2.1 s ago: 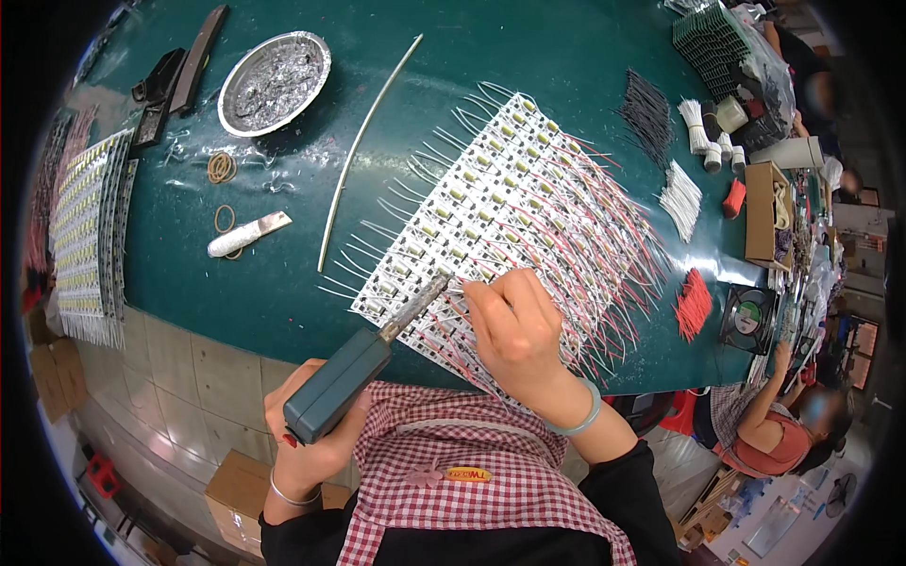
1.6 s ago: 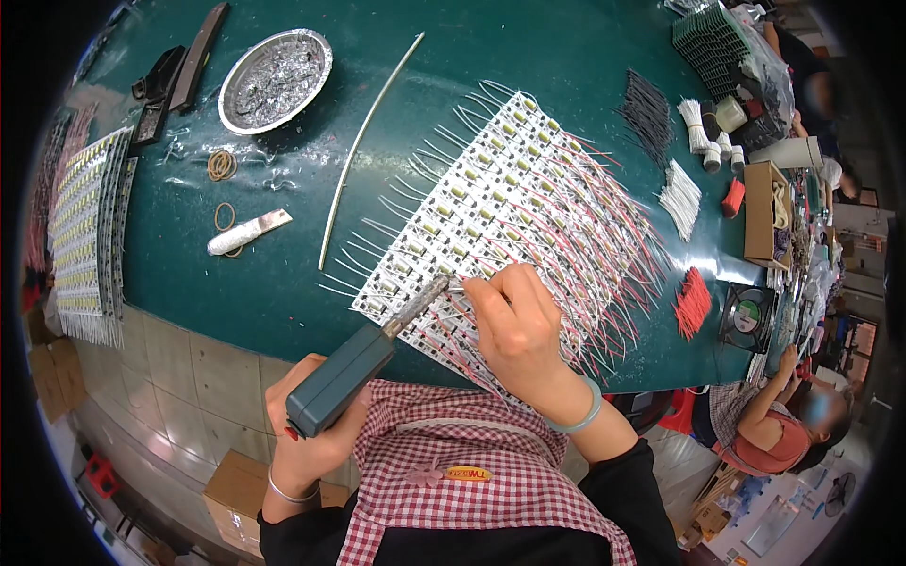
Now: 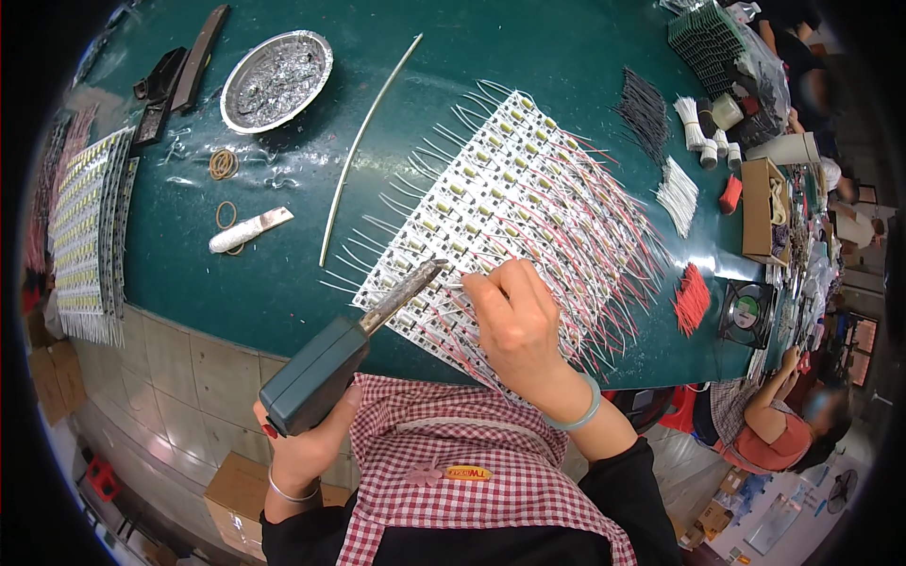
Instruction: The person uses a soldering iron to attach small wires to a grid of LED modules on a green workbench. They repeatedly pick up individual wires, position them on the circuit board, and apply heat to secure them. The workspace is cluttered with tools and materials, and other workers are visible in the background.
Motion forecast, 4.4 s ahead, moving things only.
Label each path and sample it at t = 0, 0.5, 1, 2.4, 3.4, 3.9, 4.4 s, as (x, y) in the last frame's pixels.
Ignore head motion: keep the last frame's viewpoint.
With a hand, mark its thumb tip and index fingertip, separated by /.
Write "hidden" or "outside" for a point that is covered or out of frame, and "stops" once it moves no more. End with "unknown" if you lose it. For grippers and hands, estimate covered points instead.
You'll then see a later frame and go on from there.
green soldering gun: (338, 348) (333, 357) (348, 375) (348, 377) (338, 389) (349, 386) (339, 392)
left hand: (354, 389)/(337, 361) (348, 400)/(332, 371) (354, 410)/(343, 385) (352, 411)/(341, 390) (345, 422)/(333, 403) (351, 417)/(337, 402) (344, 422)/(335, 408)
right hand: (481, 299)/(473, 280) (473, 316)/(462, 299) (466, 315)/(456, 303) (463, 312)/(458, 303) (448, 327)/(447, 321) stops

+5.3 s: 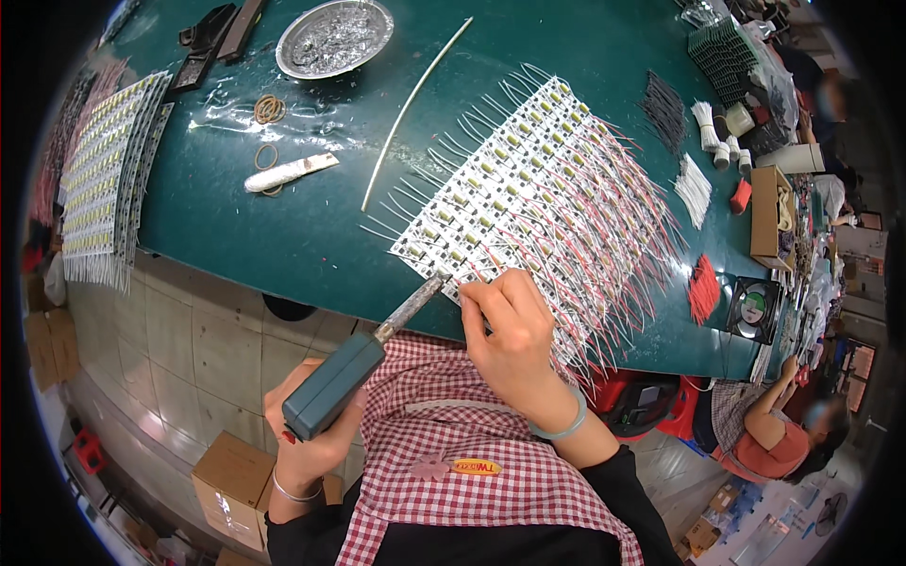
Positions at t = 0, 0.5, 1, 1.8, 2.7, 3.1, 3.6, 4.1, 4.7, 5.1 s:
green soldering gun: (355, 359) (364, 358) (340, 357) (186, 111) (248, 124) (301, 90) (311, 97) (290, 105) (296, 113) (318, 101)
left hand: (358, 393)/(347, 373) (360, 390)/(351, 375) (349, 395)/(336, 369) (202, 141)/(194, 142) (278, 153)/(262, 144) (350, 137)/(321, 119) (341, 144)/(319, 122) (314, 146)/(298, 129) (330, 160)/(306, 137) (354, 148)/(331, 125)
right hand: (469, 298)/(469, 292) (466, 298)/(469, 291) (466, 297)/(468, 294) (643, 193)/(652, 185) (639, 122)/(638, 122) (638, 121)/(638, 117) (640, 118)/(642, 112) (645, 117)/(644, 106) (655, 124)/(649, 123) (640, 134)/(643, 136)

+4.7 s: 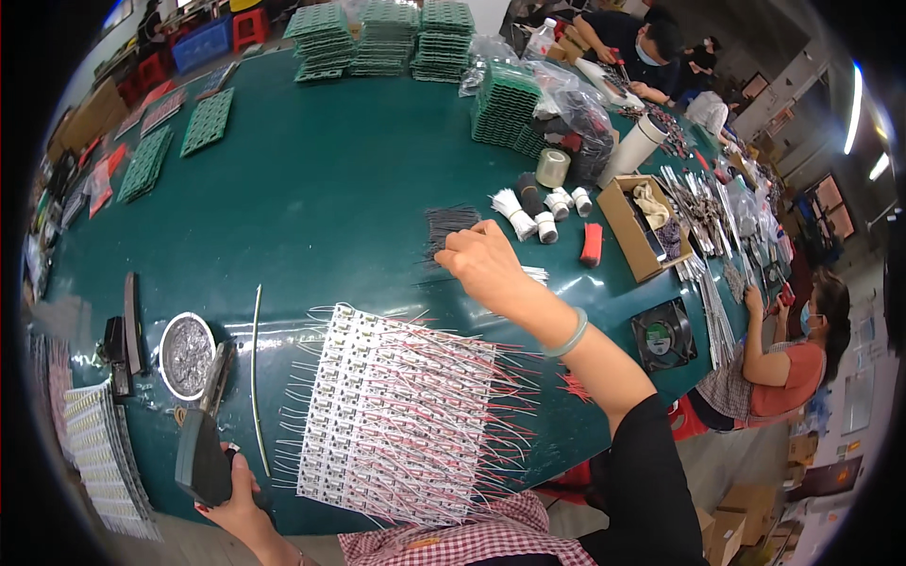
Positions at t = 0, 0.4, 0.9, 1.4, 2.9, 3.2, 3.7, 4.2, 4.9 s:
green soldering gun: (201, 433) (205, 435) (208, 434) (220, 441) (251, 423) (249, 422) (251, 417) (256, 419) (262, 412)
small bunch of black wires: hidden hidden hidden hidden hidden hidden hidden (470, 275) (450, 284)
left hand: (235, 455)/(215, 443) (239, 454)/(221, 444) (239, 458)/(221, 444) (255, 463)/(224, 444) (285, 450)/(256, 429) (284, 448)/(255, 429) (282, 446)/(255, 426) (287, 449)/(259, 429) (290, 442)/(265, 422)
right hand: (456, 263)/(451, 266) (455, 274)/(459, 273) (454, 284)/(454, 279) (462, 290)/(465, 283) (490, 284)/(488, 281) (481, 271)/(481, 272) (472, 273)/(472, 272) (459, 307)/(461, 293) (473, 304)/(475, 298)

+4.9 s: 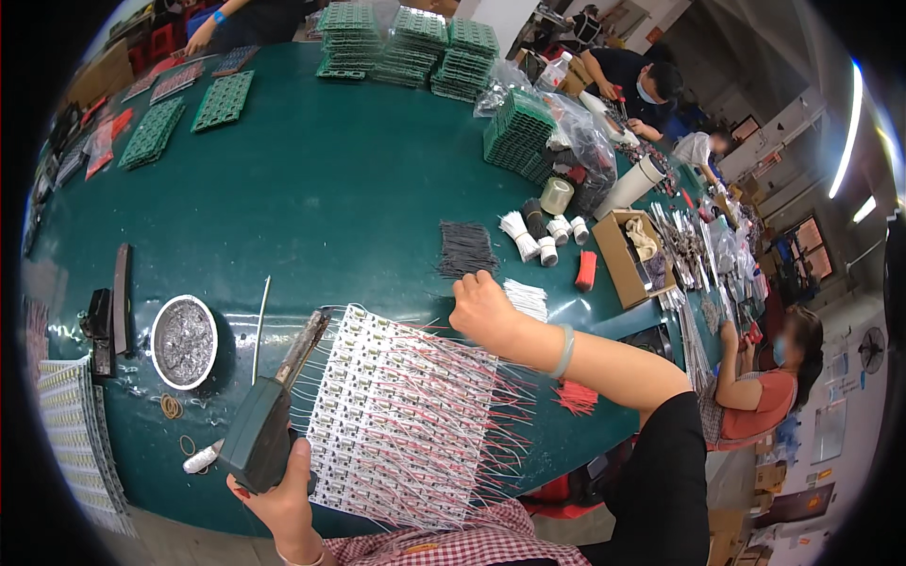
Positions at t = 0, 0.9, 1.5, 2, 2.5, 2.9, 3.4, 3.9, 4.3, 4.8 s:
green soldering gun: (265, 408) (274, 401) (365, 343) (373, 354) (354, 350) (353, 356) (328, 366) (289, 369) (302, 379) (343, 392)
small bunch of black wires: (450, 297) (470, 280) (407, 331) (422, 362) (420, 337) hidden hidden hidden (404, 323) (398, 334)
left hand: (293, 440)/(267, 419) (305, 433)/(277, 413) (400, 383)/(385, 378) (397, 398)/(379, 383) (386, 390)/(369, 376) (381, 396)/(362, 381) (360, 406)/(342, 389) (326, 420)/(296, 399) (335, 418)/(302, 400) (359, 424)/(341, 414)
right hand: (471, 318)/(473, 313) (481, 287)/(476, 278) (423, 353)/(409, 334) (439, 364)/(428, 355) (449, 348)/(429, 338) (485, 300)/(483, 294) (489, 299)/(491, 296) (480, 305)/(478, 301) (424, 329)/(411, 319) (418, 354)/(405, 332)

